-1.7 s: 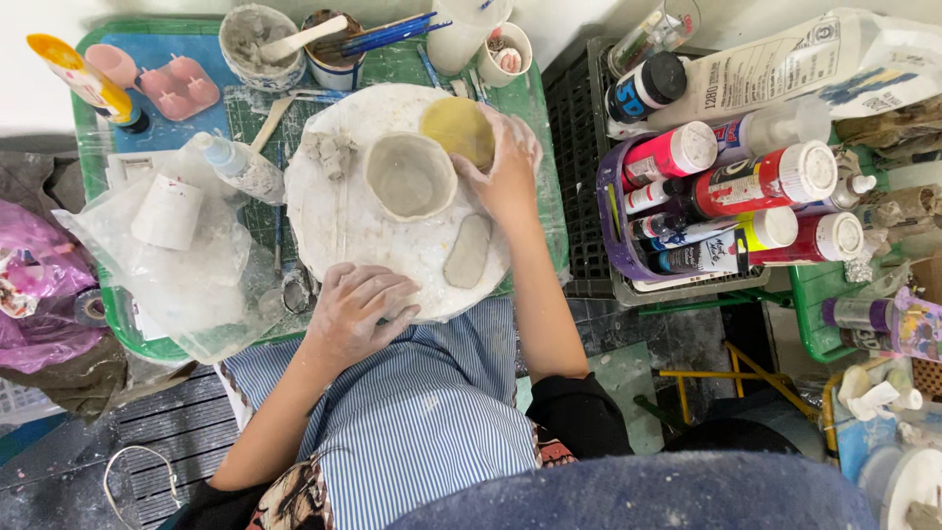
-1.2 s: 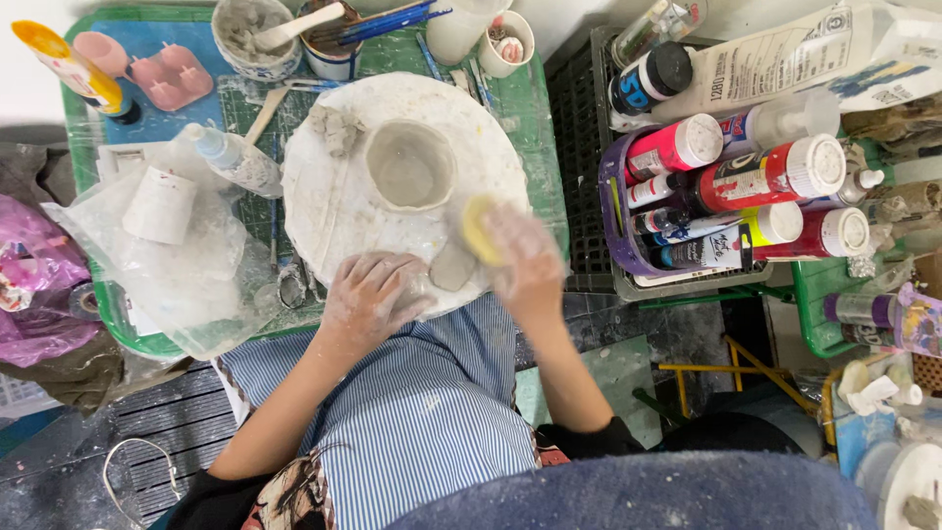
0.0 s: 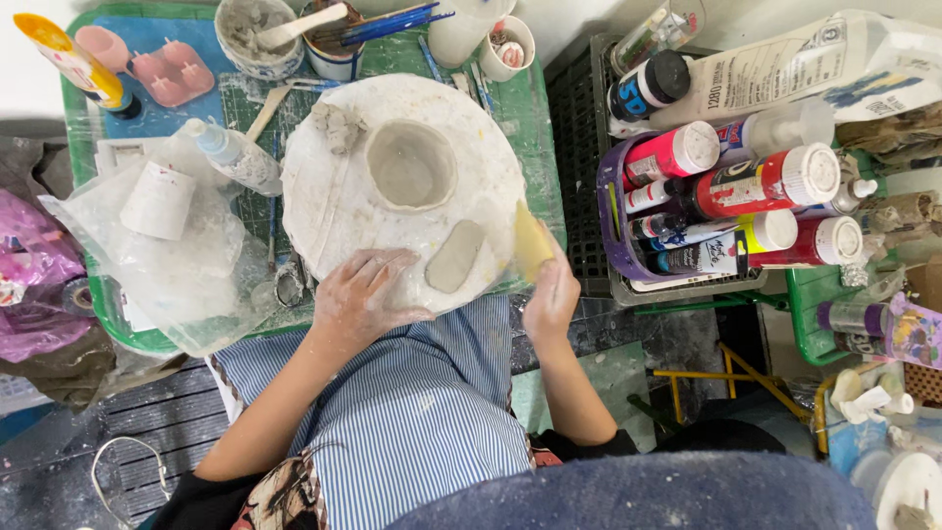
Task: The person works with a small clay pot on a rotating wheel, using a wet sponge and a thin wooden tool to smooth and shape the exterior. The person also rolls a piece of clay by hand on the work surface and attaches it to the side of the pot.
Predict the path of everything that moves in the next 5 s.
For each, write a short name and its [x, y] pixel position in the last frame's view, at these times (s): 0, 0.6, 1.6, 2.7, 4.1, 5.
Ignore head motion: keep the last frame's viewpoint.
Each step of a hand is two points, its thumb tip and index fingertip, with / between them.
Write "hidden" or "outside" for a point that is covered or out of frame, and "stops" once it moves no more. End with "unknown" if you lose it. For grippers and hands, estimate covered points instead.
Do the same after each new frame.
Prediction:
round yellow sponge: [531, 243] [510, 234] [442, 262] [478, 239] [494, 196] [494, 196]
left hand: [433, 312]/[409, 257] [429, 310]/[405, 251] [431, 311]/[398, 233] [420, 311]/[396, 242] [441, 320]/[436, 262] [440, 363]/[448, 283]
right hand: [550, 264]/[543, 231] [534, 241]/[518, 221] [441, 304]/[426, 273] [469, 277]/[462, 242] [467, 278]/[461, 260] [468, 279]/[460, 259]

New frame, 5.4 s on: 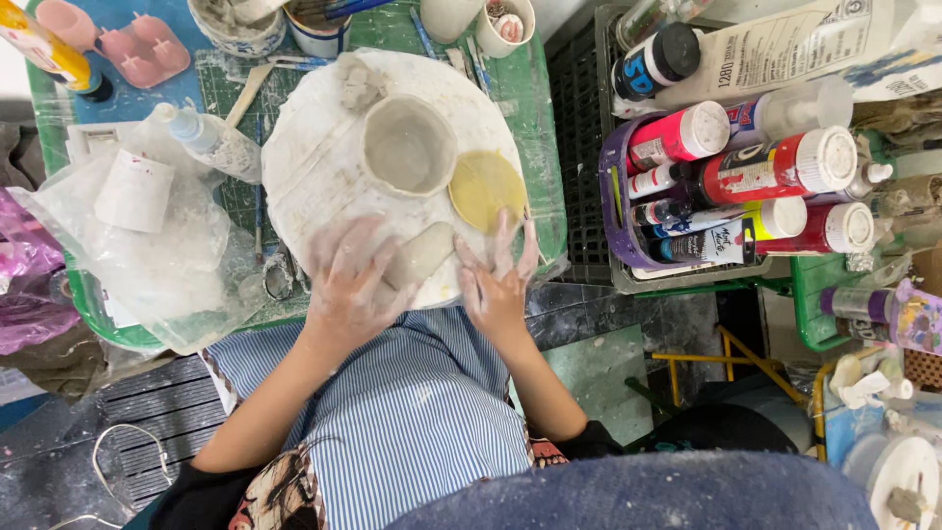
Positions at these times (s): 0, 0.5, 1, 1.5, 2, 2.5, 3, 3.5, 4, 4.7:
flat oblong clay slab: [418, 256] [398, 264] [388, 260] [380, 257] [385, 261] [385, 261] [379, 265] [372, 283] [371, 255] [374, 269]
left hand: [416, 289]/[397, 238] [402, 288]/[365, 253] [367, 289]/[357, 255] [379, 283]/[348, 243] [391, 289]/[364, 239] [395, 286]/[365, 242] [393, 291]/[381, 241] [378, 289]/[376, 264] [358, 267]/[354, 244] [343, 264]/[329, 233]
right hand: [467, 269]/[457, 247] [410, 277]/[416, 235] [430, 268]/[428, 239] [402, 279]/[419, 232] [394, 272]/[414, 237] [403, 270]/[428, 218] [403, 268]/[435, 224] [388, 261]/[416, 204] [401, 282]/[403, 260] [414, 276]/[417, 251]

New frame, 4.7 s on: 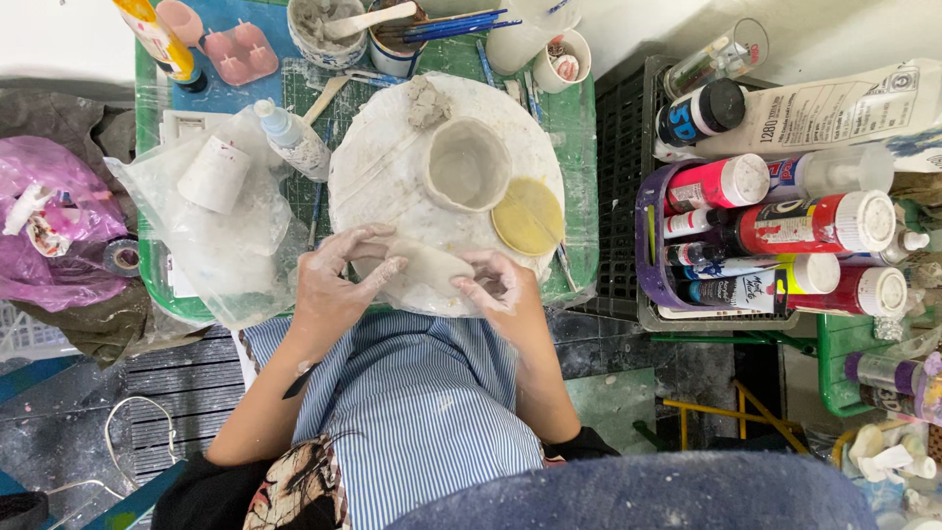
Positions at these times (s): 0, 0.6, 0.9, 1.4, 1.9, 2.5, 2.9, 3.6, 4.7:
flat oblong clay slab: [427, 269] [437, 249] [439, 250] [422, 243] stops
spray bottle with pale blue top: [297, 141] [297, 141] [297, 141] [297, 141] [297, 141] [286, 129] [228, 53] [236, 70] [236, 70]
left hand: [398, 262]/[389, 232] [426, 304]/[424, 245] [432, 308]/[416, 236] [416, 297]/[399, 229] [363, 268]/[349, 214] [316, 143]/[238, 62] [257, 82]/outside [243, 92]/[165, 29] [308, 97]/[288, 72]
right hand: [457, 283]/[463, 260] [448, 304]/[449, 257] [459, 300]/[464, 252] [414, 305]/[426, 244] [509, 305]/[519, 280] [480, 314]/[496, 302] [505, 282]/[520, 285] [473, 102]/[460, 89] [517, 78]/[521, 53]

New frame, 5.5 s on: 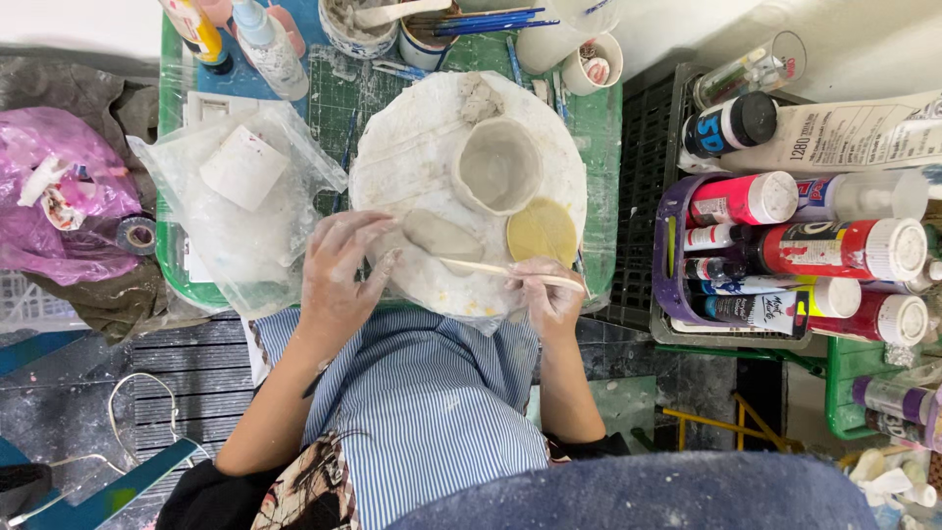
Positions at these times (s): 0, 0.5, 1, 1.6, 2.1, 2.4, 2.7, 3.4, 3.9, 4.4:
thin wooden modeling tool: [509, 274] [493, 277] [486, 280] [489, 284] [498, 292] [500, 294] [516, 304] [464, 274] [463, 275] [473, 282]
left hand: [393, 255]/[388, 225] [410, 260]/[413, 230] [411, 260]/[412, 232] [409, 258]/[412, 229] [409, 257]/[413, 228] [410, 259]/[414, 229] [412, 260]/[414, 231] [409, 258]/[397, 214] [407, 257]/[404, 222] [407, 260]/[404, 225]
right hand: [530, 274]/[521, 274] [508, 285]/[510, 278] [495, 292]/[501, 283] [491, 294]/[491, 283] [501, 301]/[505, 295] [500, 308]/[501, 297] [516, 315]/[522, 308] [467, 282]/[468, 273] [464, 289]/[462, 276] [473, 299]/[474, 287]

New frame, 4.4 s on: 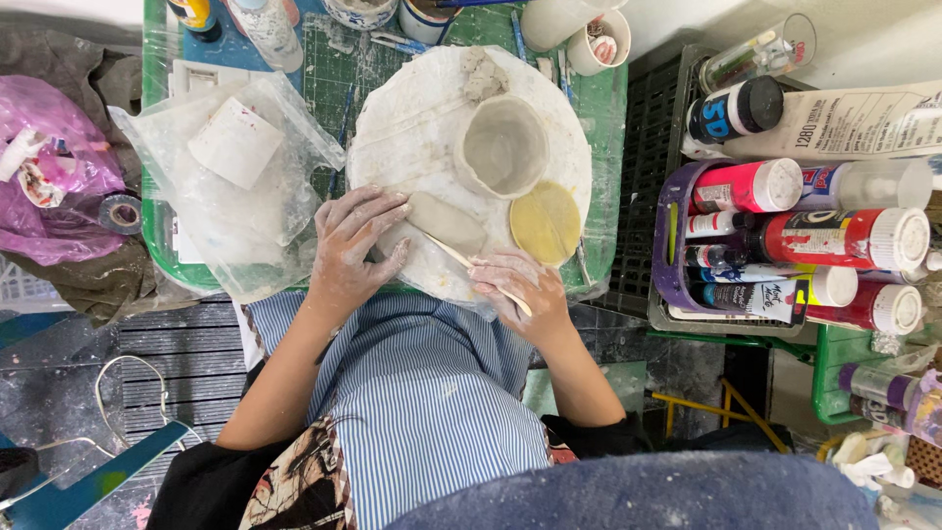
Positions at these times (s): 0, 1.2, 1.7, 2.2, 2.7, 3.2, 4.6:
thin wooden modeling tool: [474, 268] [582, 283] [542, 287] [530, 280] [556, 259] [527, 237] [520, 225]
left hand: [406, 245]/[403, 209] [485, 299]/[494, 282] [475, 295]/[484, 272] [415, 258]/[436, 232] [410, 183]/[417, 156] [430, 252]/[431, 212] [429, 247]/[437, 209]
right hand: [474, 286]/[475, 273] [605, 284]/[591, 282] [572, 289]/[555, 285] [555, 281]/[541, 276] [575, 258]/[576, 254] [526, 240]/[546, 236] [529, 226]/[536, 223]

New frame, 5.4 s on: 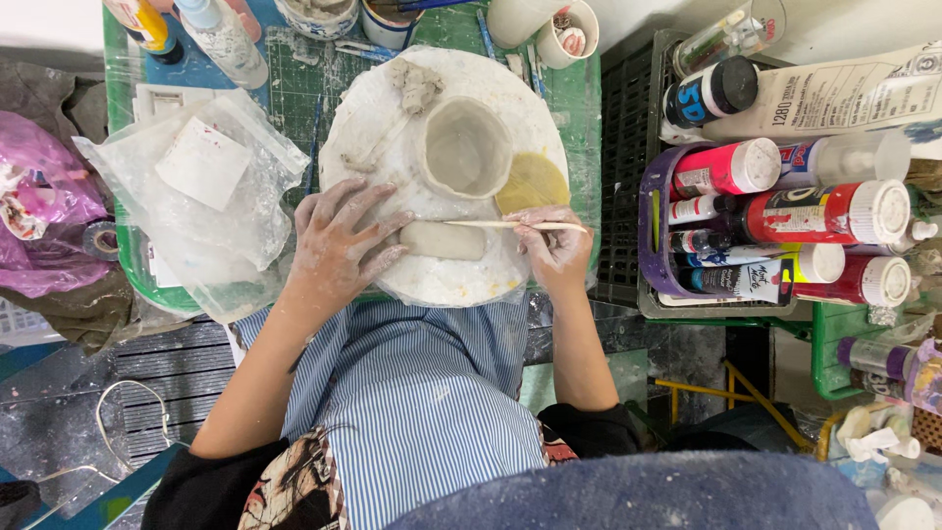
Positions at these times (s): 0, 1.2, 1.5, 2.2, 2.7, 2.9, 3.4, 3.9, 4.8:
thin wooden modeling tool: [515, 225] [509, 227] [498, 226] [498, 238] [526, 251] [538, 229] [517, 225] [516, 228] [515, 234]
left hand: [402, 253]/[407, 216] [400, 252]/[407, 217] [400, 254]/[408, 217] [399, 253]/[404, 219] [395, 257]/[405, 238] [368, 200]/[371, 182] [353, 190]/[362, 144] [399, 220]/[403, 191] [429, 264]/[431, 213]
right hand: [522, 224]/[530, 222] [520, 226]/[528, 225] [509, 225]/[517, 225] [501, 236]/[515, 236] [532, 248]/[543, 248] [544, 230]/[555, 228] [523, 225]/[533, 220] [517, 227]/[527, 226] [521, 233]/[533, 232]

